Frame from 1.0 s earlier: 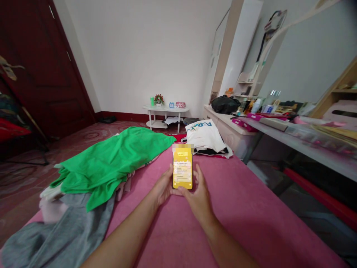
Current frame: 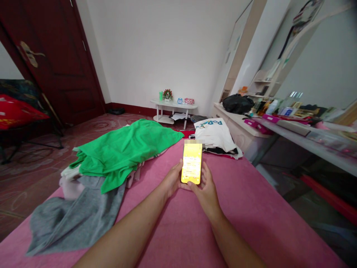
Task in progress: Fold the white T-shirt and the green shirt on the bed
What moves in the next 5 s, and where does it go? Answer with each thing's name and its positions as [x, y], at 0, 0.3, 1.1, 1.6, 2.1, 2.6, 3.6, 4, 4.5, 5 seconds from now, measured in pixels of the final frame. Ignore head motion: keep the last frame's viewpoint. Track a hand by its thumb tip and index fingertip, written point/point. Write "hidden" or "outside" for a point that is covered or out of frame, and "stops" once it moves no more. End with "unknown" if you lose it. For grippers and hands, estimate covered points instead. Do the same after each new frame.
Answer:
right hand: [190, 180]/[203, 161] [190, 180]/[203, 161] [197, 175]/[204, 160] [195, 176]/[203, 160] [194, 177]/[202, 159] [193, 177]/[201, 159] stops

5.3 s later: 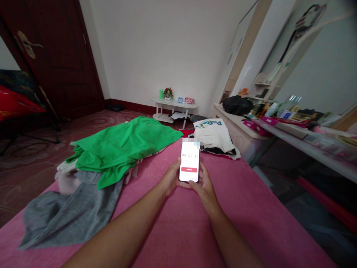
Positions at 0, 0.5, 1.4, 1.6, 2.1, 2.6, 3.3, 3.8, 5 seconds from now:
smartphone: [190, 162] [190, 161] [192, 163] [192, 164] [193, 164] [196, 165] [196, 166] [193, 165] [190, 162]
left hand: [181, 157]/[192, 162] [181, 157]/[194, 161] [184, 159]/[196, 163] [184, 159]/[196, 163] [185, 160]/[196, 164] [187, 161]/[197, 164] [187, 161]/[197, 165] [187, 162]/[195, 163] [182, 158]/[194, 162]
right hand: [190, 179]/[199, 161] [189, 178]/[197, 163] [197, 172]/[198, 165] [197, 172]/[199, 165] [204, 170]/[211, 155] [203, 169]/[207, 154] [204, 170]/[213, 160] [214, 169]/[211, 164] [193, 175]/[197, 165]

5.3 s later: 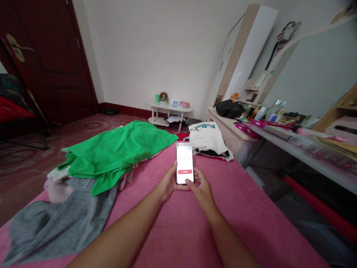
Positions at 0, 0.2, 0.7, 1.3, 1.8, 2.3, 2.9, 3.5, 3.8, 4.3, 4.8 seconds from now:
smartphone: [185, 165] [185, 164] [189, 165] [192, 166] [191, 167] [191, 167] [192, 167] [254, 174] hidden hidden hidden
left hand: [177, 161]/[189, 165] [177, 161]/[190, 165] [181, 163]/[195, 165] [182, 164]/[197, 167] [181, 163]/[196, 167] [182, 163]/[196, 167] [189, 172]/[193, 167] [181, 164]/[191, 164] [183, 166]/[192, 167] [185, 169]/[192, 168] [185, 169]/[192, 168]
right hand: [187, 179]/[191, 168] [186, 179]/[192, 167] [183, 182]/[194, 166] [186, 181]/[199, 166] [185, 181]/[202, 165] [186, 181]/[203, 165] [187, 180]/[205, 165] [248, 198]/[291, 167] unknown

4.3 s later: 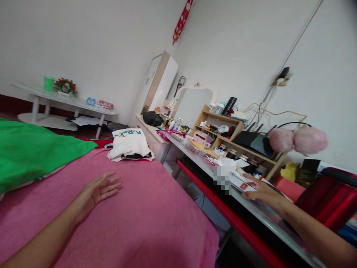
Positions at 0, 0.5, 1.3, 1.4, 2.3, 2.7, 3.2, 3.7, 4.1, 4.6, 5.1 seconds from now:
green shirt: [28, 151] [28, 151] [28, 151] [28, 151] [28, 151] outside [71, 212] [76, 225] [91, 208] [130, 153] [120, 175]
left hand: [108, 175]/[117, 172] [108, 175]/[117, 172] [97, 172]/[97, 171] [105, 175]/[104, 174] outside outside [120, 240]/[119, 239] [50, 208]/[47, 194] [47, 206]/[60, 196] unknown

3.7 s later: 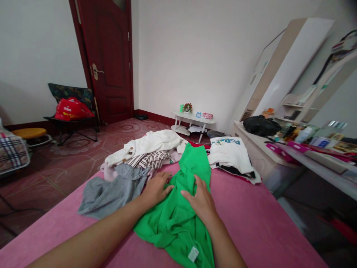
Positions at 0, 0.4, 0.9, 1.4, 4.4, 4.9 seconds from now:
green shirt: [181, 208] [190, 202] [227, 166] [214, 186] [200, 211] [200, 208]
right hand: [186, 189]/[194, 175] [237, 172]/[237, 169] [353, 196]/outside [323, 188]/[330, 173] [240, 250]/[226, 240] [244, 179]/[248, 175]

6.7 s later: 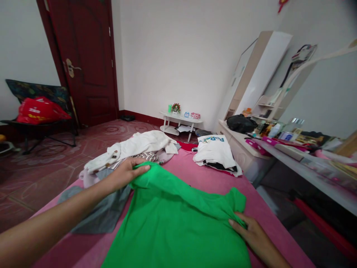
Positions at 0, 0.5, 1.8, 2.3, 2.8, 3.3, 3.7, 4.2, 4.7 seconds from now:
green shirt: [181, 225] [185, 217] [193, 210] [190, 208] [190, 202] [183, 212] [177, 217] [178, 210] [187, 205]
left hand: [151, 169]/[149, 174] [161, 142]/[164, 138] [187, 220]/[190, 198] [188, 213]/[189, 194] unknown
right hand: [228, 220]/[226, 222] [228, 165]/[226, 161] [241, 184]/[240, 184] [197, 170]/[195, 164] [188, 160]/[188, 157] [177, 177]/[178, 168] [177, 181]/[175, 173] [194, 175]/[192, 166] unknown

